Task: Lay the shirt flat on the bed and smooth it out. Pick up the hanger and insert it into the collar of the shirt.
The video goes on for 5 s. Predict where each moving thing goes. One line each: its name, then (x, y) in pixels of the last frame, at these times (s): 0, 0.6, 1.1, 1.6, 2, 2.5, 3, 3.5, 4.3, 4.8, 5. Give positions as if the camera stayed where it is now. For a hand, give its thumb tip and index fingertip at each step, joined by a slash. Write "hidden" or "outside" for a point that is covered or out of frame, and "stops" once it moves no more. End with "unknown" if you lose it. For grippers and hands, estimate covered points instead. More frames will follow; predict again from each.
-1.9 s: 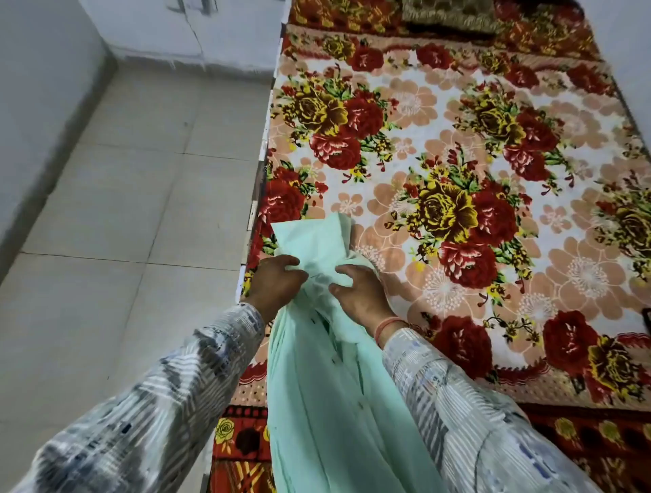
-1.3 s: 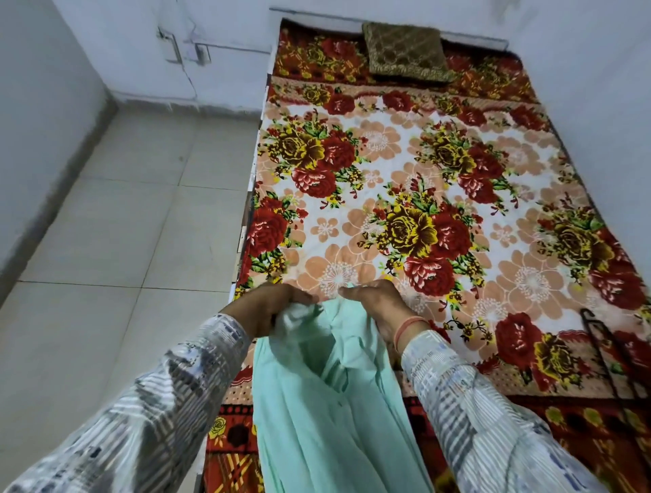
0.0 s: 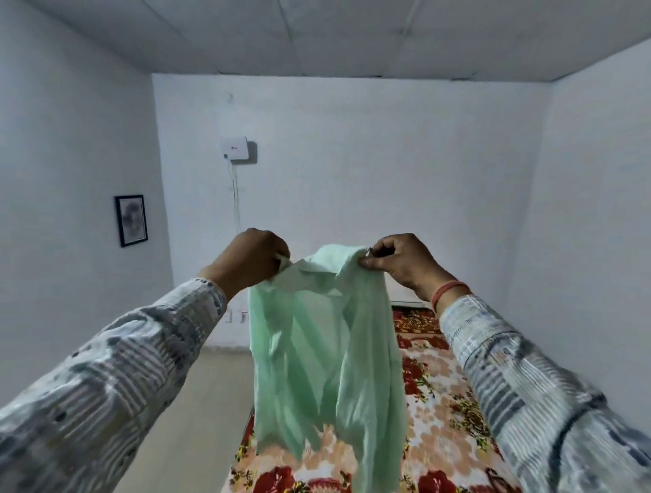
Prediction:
mint green button-up shirt: (328, 356) (335, 383) (353, 411) (372, 469) (349, 440) (335, 441) (338, 471) outside (346, 492) stops
black plastic hanger: (497, 482) (497, 482) (497, 482) (497, 482) (497, 482) (497, 482) (497, 482) (497, 482) (497, 482) outside outside
left hand: (274, 258)/(284, 257) (294, 244)/(307, 250) (334, 271)/(312, 273) (318, 285)/(332, 277) (326, 302)/(325, 308) (312, 369)/(312, 372) (316, 394)/(319, 391) (327, 417)/(326, 402) (454, 479)/(451, 459) outside outside
right hand: (361, 261)/(371, 260) (376, 255)/(389, 250) (385, 280)/(409, 278) (423, 257)/(422, 270) (388, 307)/(404, 316) (368, 369)/(369, 372) (365, 390)/(366, 394) (355, 418)/(360, 411) (474, 479)/(475, 468) outside outside

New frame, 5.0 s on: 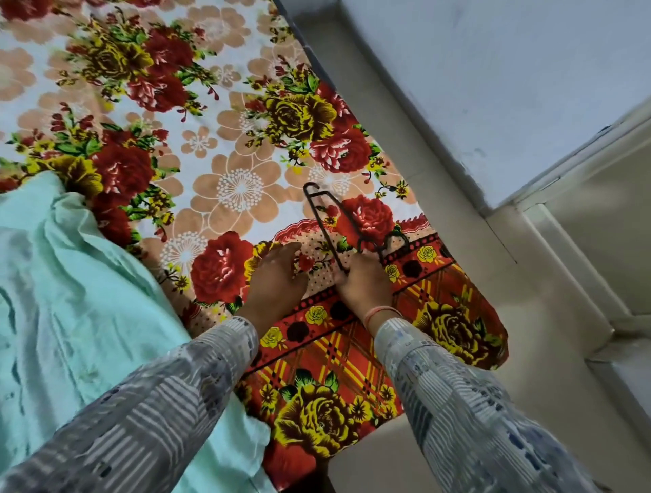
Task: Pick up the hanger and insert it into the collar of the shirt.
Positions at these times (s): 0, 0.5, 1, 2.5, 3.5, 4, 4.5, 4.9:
mint green button-up shirt: (71, 330) (71, 330) (71, 330) (13, 341) (9, 336) (32, 331) (19, 316) (35, 327)
black plastic hanger: (361, 254) (199, 228) outside outside outside outside outside outside
left hand: (299, 277)/(293, 245) (143, 268)/(128, 240) outside outside outside outside outside outside
right hand: (337, 269)/(347, 268) (181, 256)/(183, 244) outside outside outside (10, 235)/(39, 221) outside (6, 260)/(9, 250)

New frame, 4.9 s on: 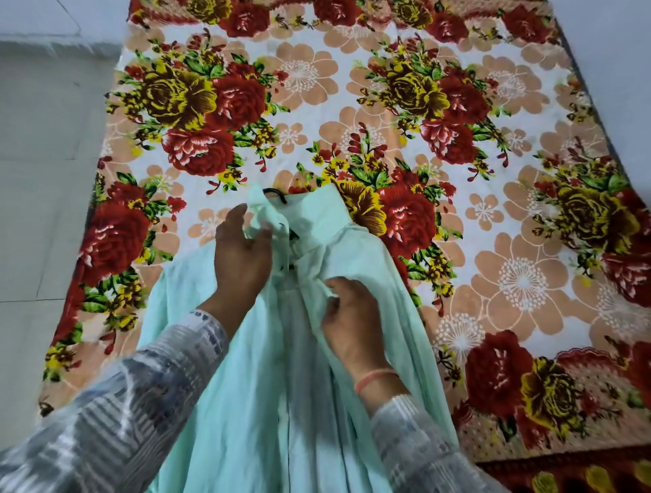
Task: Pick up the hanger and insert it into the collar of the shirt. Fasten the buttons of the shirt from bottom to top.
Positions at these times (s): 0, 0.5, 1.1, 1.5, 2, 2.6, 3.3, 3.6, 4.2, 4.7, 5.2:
mint green button-up shirt: (295, 356) (286, 369) (298, 369) (299, 376) (314, 423) (317, 477) (329, 480) outside outside outside outside
left hand: (268, 225)/(249, 207) (333, 332)/(318, 337) (344, 357)/(337, 345) (350, 386)/(347, 382) (365, 433)/(364, 411) outside outside outside outside outside outside
right hand: (336, 303)/(327, 286) (393, 318)/(403, 318) (446, 326)/(456, 318) (430, 366)/(437, 364) (448, 458)/(443, 442) outside outside outside outside outside outside

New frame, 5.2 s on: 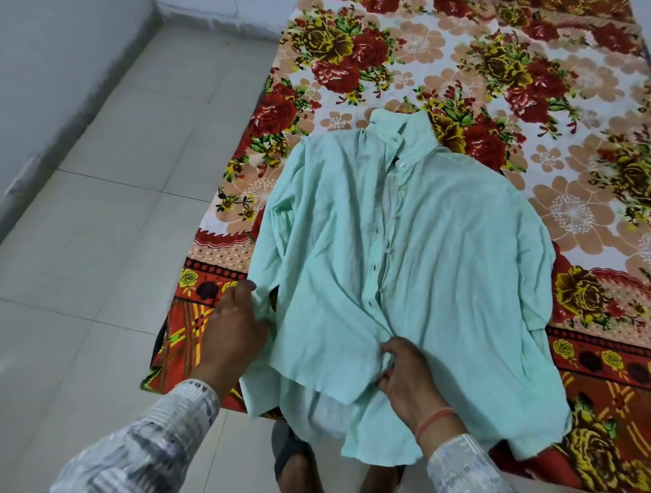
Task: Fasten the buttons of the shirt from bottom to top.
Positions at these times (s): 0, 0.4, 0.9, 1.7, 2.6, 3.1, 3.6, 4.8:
mint green button-up shirt: (402, 285) (398, 281) (391, 281) (386, 296) (382, 293) (382, 272) (381, 276) (380, 280)
left hand: (261, 318)/(252, 292) (246, 308)/(245, 299) (226, 329)/(228, 314) (210, 394)/(211, 388) (222, 372)/(223, 355) (369, 361)/(357, 351) (344, 378)/(347, 363) (353, 376)/(350, 365)
right hand: (374, 345)/(368, 338) (347, 360)/(350, 355) (358, 355)/(356, 351) (352, 379)/(350, 384) (333, 407)/(361, 424) (375, 379)/(369, 367) (354, 385)/(358, 378) (359, 367)/(355, 374)

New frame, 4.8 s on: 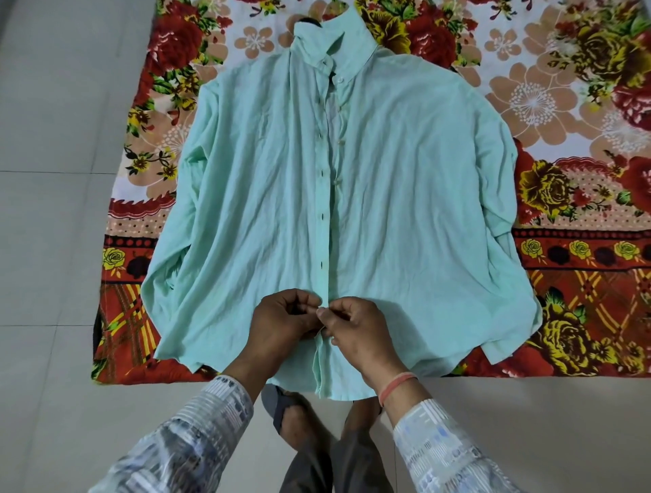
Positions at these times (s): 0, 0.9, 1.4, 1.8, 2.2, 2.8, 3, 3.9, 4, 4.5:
mint green button-up shirt: (334, 213) (336, 218) (333, 208) (337, 203) (332, 197) (335, 195) (338, 199) stops
left hand: (322, 320)/(317, 309) (313, 306)/(311, 308) (314, 268)/(308, 260) (312, 270)/(310, 263) (315, 271)/(313, 263) (319, 271)/(313, 261) (320, 271)/(315, 261) (324, 223)/(313, 217) (320, 227)/(313, 218) (316, 232)/(310, 219)
right hand: (326, 309)/(322, 317) (331, 296)/(334, 310) (322, 276)/(320, 276) (329, 276)/(323, 276) (329, 266)/(326, 266) (320, 262)/(320, 271) (327, 262)/(332, 271) (334, 249)/(324, 246) (335, 241)/(330, 236) (326, 223)/(321, 221)

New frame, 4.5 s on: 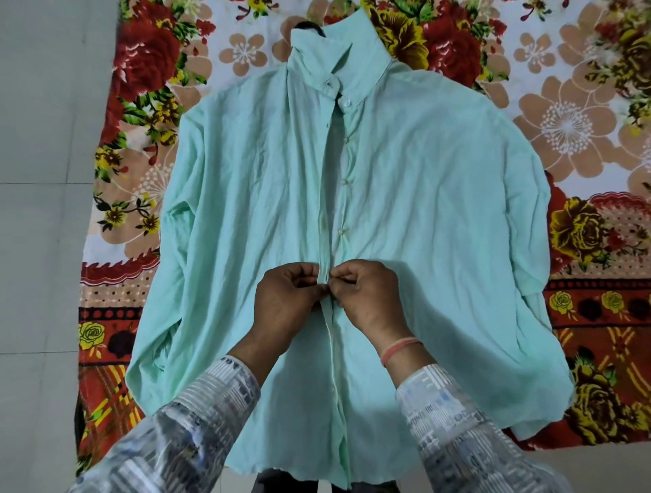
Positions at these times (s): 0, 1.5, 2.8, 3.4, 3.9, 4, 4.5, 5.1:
mint green button-up shirt: (344, 254) (349, 254) (358, 246) (355, 246) (357, 243) (356, 242) (352, 242) (349, 233)
left hand: (325, 291)/(316, 275) (332, 288)/(327, 276) (346, 223)/(335, 214) (324, 231)/(319, 220) (331, 232)/(324, 219) (333, 232)/(326, 217) (325, 223)/(329, 221) (327, 174)/(324, 164)
right hand: (335, 281)/(330, 279) (332, 275)/(332, 281) (356, 234)/(348, 220) (340, 221)/(335, 218) (342, 220)/(339, 220) (334, 217)/(341, 224) (343, 215)/(342, 215) (339, 171)/(340, 176)

